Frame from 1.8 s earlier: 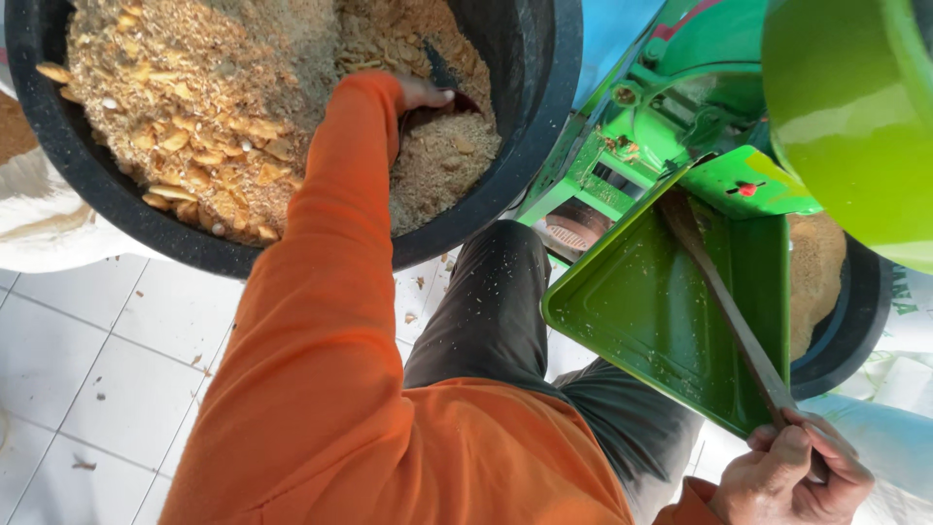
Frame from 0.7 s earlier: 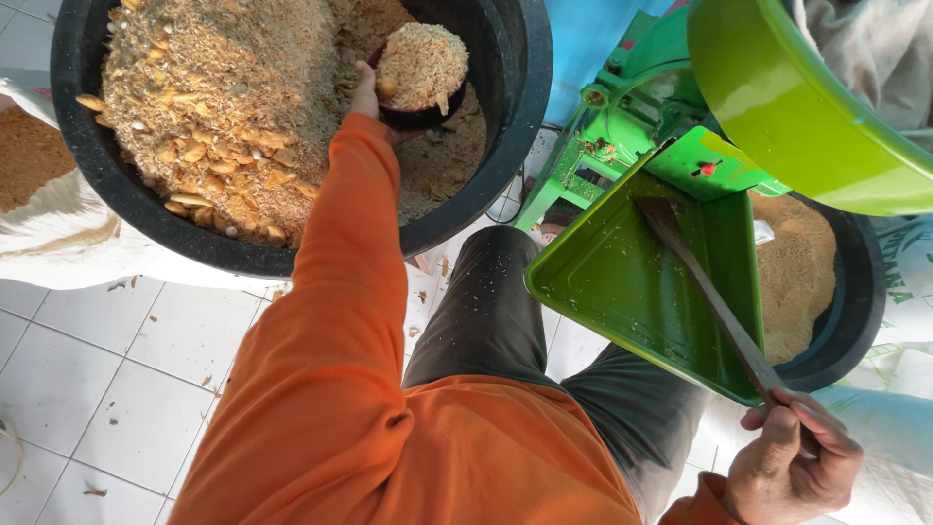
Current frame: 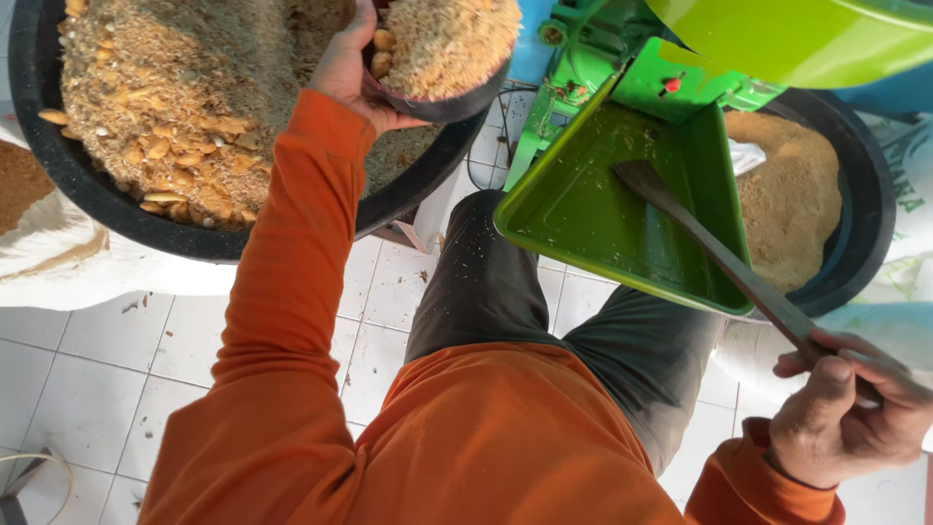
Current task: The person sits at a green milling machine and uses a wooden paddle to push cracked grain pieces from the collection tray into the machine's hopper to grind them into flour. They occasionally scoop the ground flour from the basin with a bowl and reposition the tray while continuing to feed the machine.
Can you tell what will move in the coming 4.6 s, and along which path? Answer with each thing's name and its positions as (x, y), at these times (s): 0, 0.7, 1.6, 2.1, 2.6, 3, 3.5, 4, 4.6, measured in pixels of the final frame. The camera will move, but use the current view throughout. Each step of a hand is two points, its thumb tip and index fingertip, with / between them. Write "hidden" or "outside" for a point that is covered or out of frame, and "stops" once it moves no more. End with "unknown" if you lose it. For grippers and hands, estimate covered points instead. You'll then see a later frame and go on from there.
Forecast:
dark bowl with maroon interior: (440, 55) (473, 75) (330, 44) (340, 61) (339, 61) (348, 75) (335, 81) stops
long wooden paddle: (736, 273) (692, 197) (415, 57) (408, 58) (415, 71) (416, 90) (422, 74) (389, 37) (710, 148)
left hand: (364, 6)/(410, 21) (388, 9)/(439, 26) (244, 40)/(283, 18) (261, 55)/(291, 38) (259, 51)/(284, 40) (269, 59)/(302, 57) (262, 68)/(297, 69) (264, 65)/(303, 63) (250, 56)/(302, 39)
right hand: (848, 376)/(849, 367) (767, 280)/(779, 277) (453, 21)/(457, 21) (447, 48)/(448, 47) (463, 82)/(457, 75) (456, 90)/(459, 86) (457, 79)/(453, 71) (499, 65)/(491, 50) (797, 203)/(792, 196)

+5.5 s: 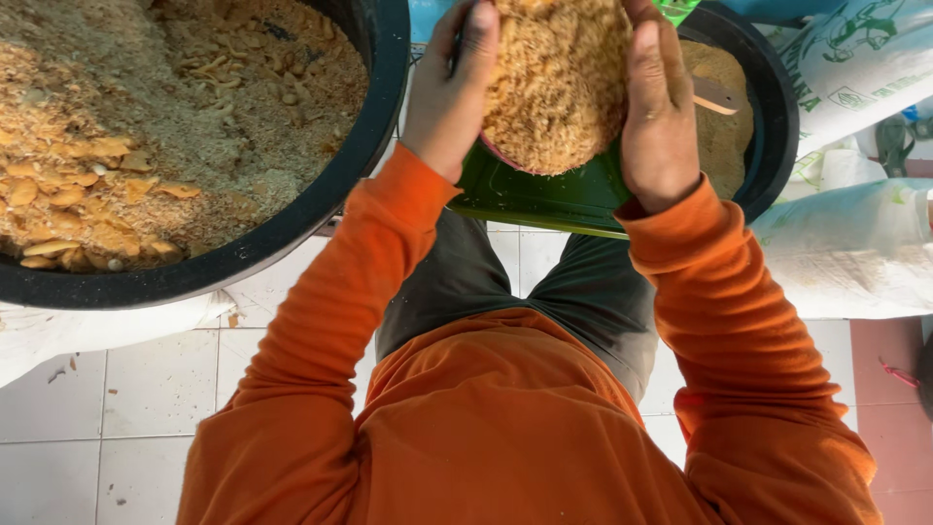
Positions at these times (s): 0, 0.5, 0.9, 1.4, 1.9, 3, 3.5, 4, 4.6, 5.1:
dark bowl with maroon interior: (554, 82) (576, 79) (580, 89) (586, 48) (572, 63) (618, 123) (622, 119) (260, 24) (261, 88) (314, 79)
left hand: (481, 33)/outside (589, 110)/(536, 23) (589, 136)/(547, 37) (590, 108)/(539, 5) (574, 144)/(525, 33) (566, 238)/(587, 148) (540, 235)/(501, 95) (371, 207)/(336, 176) (371, 197)/(349, 187) (359, 165)/(305, 148)
right hand: (649, 41)/outside (658, 66)/(616, 58) (677, 71)/(590, 82) (583, 162)/(590, 124) (558, 169)/(540, 132) (647, 162)/(689, 91) (654, 117)/outside (264, 49)/outside (283, 101)/(225, 61) (303, 87)/(274, 60)

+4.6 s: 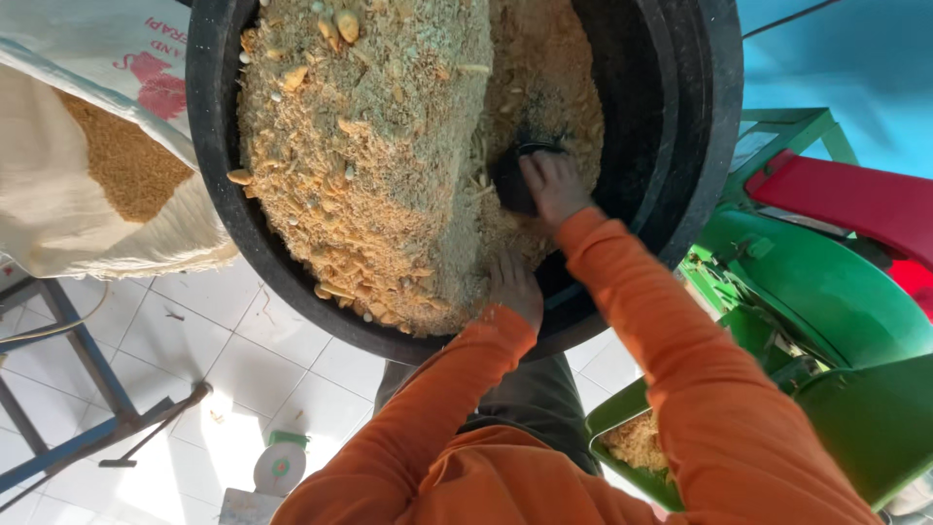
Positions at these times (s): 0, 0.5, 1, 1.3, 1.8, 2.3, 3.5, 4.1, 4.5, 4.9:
dark bowl with maroon interior: (525, 176) (563, 167) (581, 107) (523, 81) (556, 75) (567, 189) (580, 125) (568, 207) (555, 221) (549, 227)
left hand: (530, 289)/(519, 260) (534, 234)/(507, 190) (564, 215)/(520, 170) (533, 228)/(493, 191) (533, 265)/(510, 217) (554, 238)/(507, 191) (504, 209)/(504, 202) (523, 227)/(517, 235) (528, 195)/(515, 192) (537, 155)/(535, 149)
right hand: (531, 192)/(516, 138) (547, 158)/(546, 126) (574, 138)/(612, 74) (512, 103)/(490, 64) (574, 106)/(535, 76) (566, 208)/(590, 154) (585, 153)/(593, 99) (554, 220)/(592, 176) (533, 240)/(582, 198) (532, 249)/(576, 207)

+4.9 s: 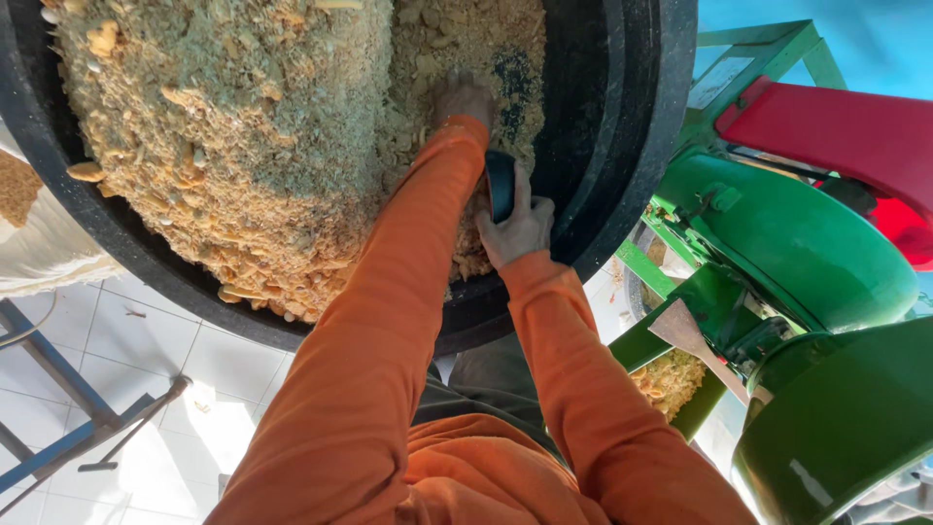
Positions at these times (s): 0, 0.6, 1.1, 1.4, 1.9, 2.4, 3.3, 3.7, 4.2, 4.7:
dark bowl with maroon interior: (497, 185) (479, 52) (499, 167) (513, 168) (557, 298) (646, 425) (654, 434) (682, 459) (691, 478) (578, 337)
left hand: (479, 101)/(478, 94) (469, 180)/(424, 159) (481, 163)/(474, 126) (467, 168)/(468, 110) (560, 357)/(586, 285) (658, 407)/(675, 374) (616, 402)/(649, 369) (610, 403)/(637, 372) (606, 407)/(637, 377) (515, 345)/(532, 308)
right hand: (482, 211)/(524, 158) (499, 82)/(461, 33) (512, 172)/(539, 130) (568, 191)/(573, 161) (649, 409)/(647, 347) (685, 468)/(716, 474) (668, 452)/(718, 498) (679, 473)/(721, 520) (683, 507)/outside (651, 468)/(636, 389)

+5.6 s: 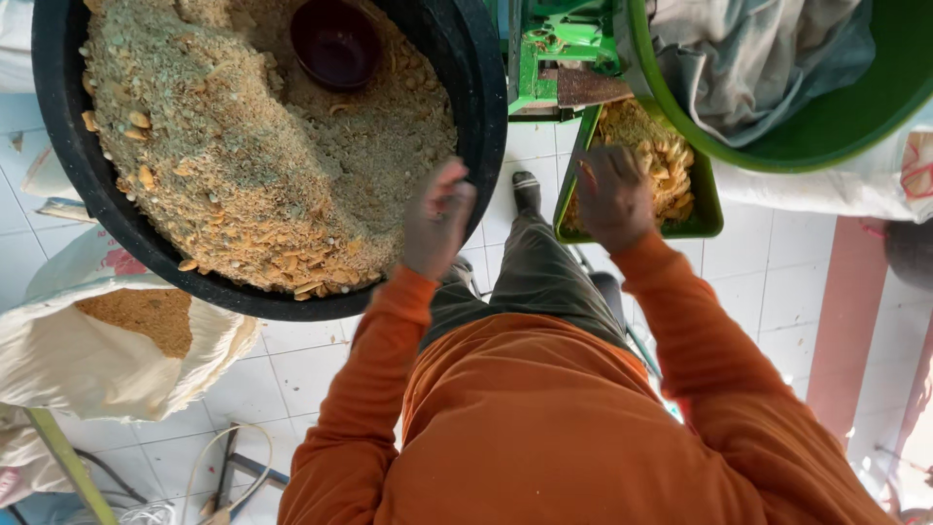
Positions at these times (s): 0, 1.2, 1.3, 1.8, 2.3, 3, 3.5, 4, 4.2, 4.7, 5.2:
long wooden paddle: (612, 89) (612, 89) (612, 89) (612, 89) (612, 89) (612, 89) (612, 89) (612, 89) (612, 89) (755, 122) (825, 206)
left hand: (468, 187)/(455, 156) (594, 128)/(595, 119) (587, 123)/(587, 112) (596, 135)/(597, 112) (579, 162)/(600, 152) (585, 145)/(602, 129) (579, 163)/(590, 146) (598, 151)/(597, 128) (596, 137)/(596, 113) (579, 64)/(581, 68) (588, 67)/(603, 65)
right hand: (571, 174)/(567, 158) (592, 117)/(587, 124) (585, 118)/(580, 124) (609, 152)/(606, 153) (631, 167)/(621, 163) (652, 147)/(662, 132) (620, 170)/(617, 152) (669, 121)/(677, 116) (756, 59)/(818, 42) (791, 87)/(810, 85) (869, 182)/(883, 174)

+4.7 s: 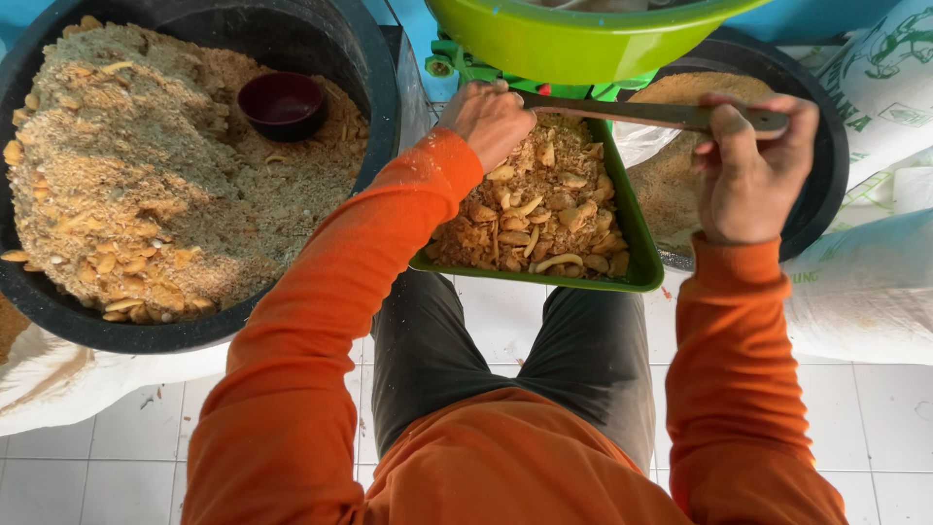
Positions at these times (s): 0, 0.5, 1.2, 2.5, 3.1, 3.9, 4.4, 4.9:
long wooden paddle: (641, 114) (711, 158) (688, 180) (617, 139) (604, 138) (602, 158) (608, 164) (588, 160)
left hand: (499, 129)/(501, 133) (494, 119)/(515, 122) (514, 113)/(507, 115) (298, 339)/(291, 325) (506, 204)/(497, 168) (512, 223)/(490, 176) stops
right hand: (722, 116)/(750, 117) (860, 206)/(889, 203) (734, 210)/(797, 204) (693, 119)/(756, 111) (645, 114)/(688, 130) (619, 147)/(657, 163) (630, 148)/(668, 168) (606, 157)/(640, 170)

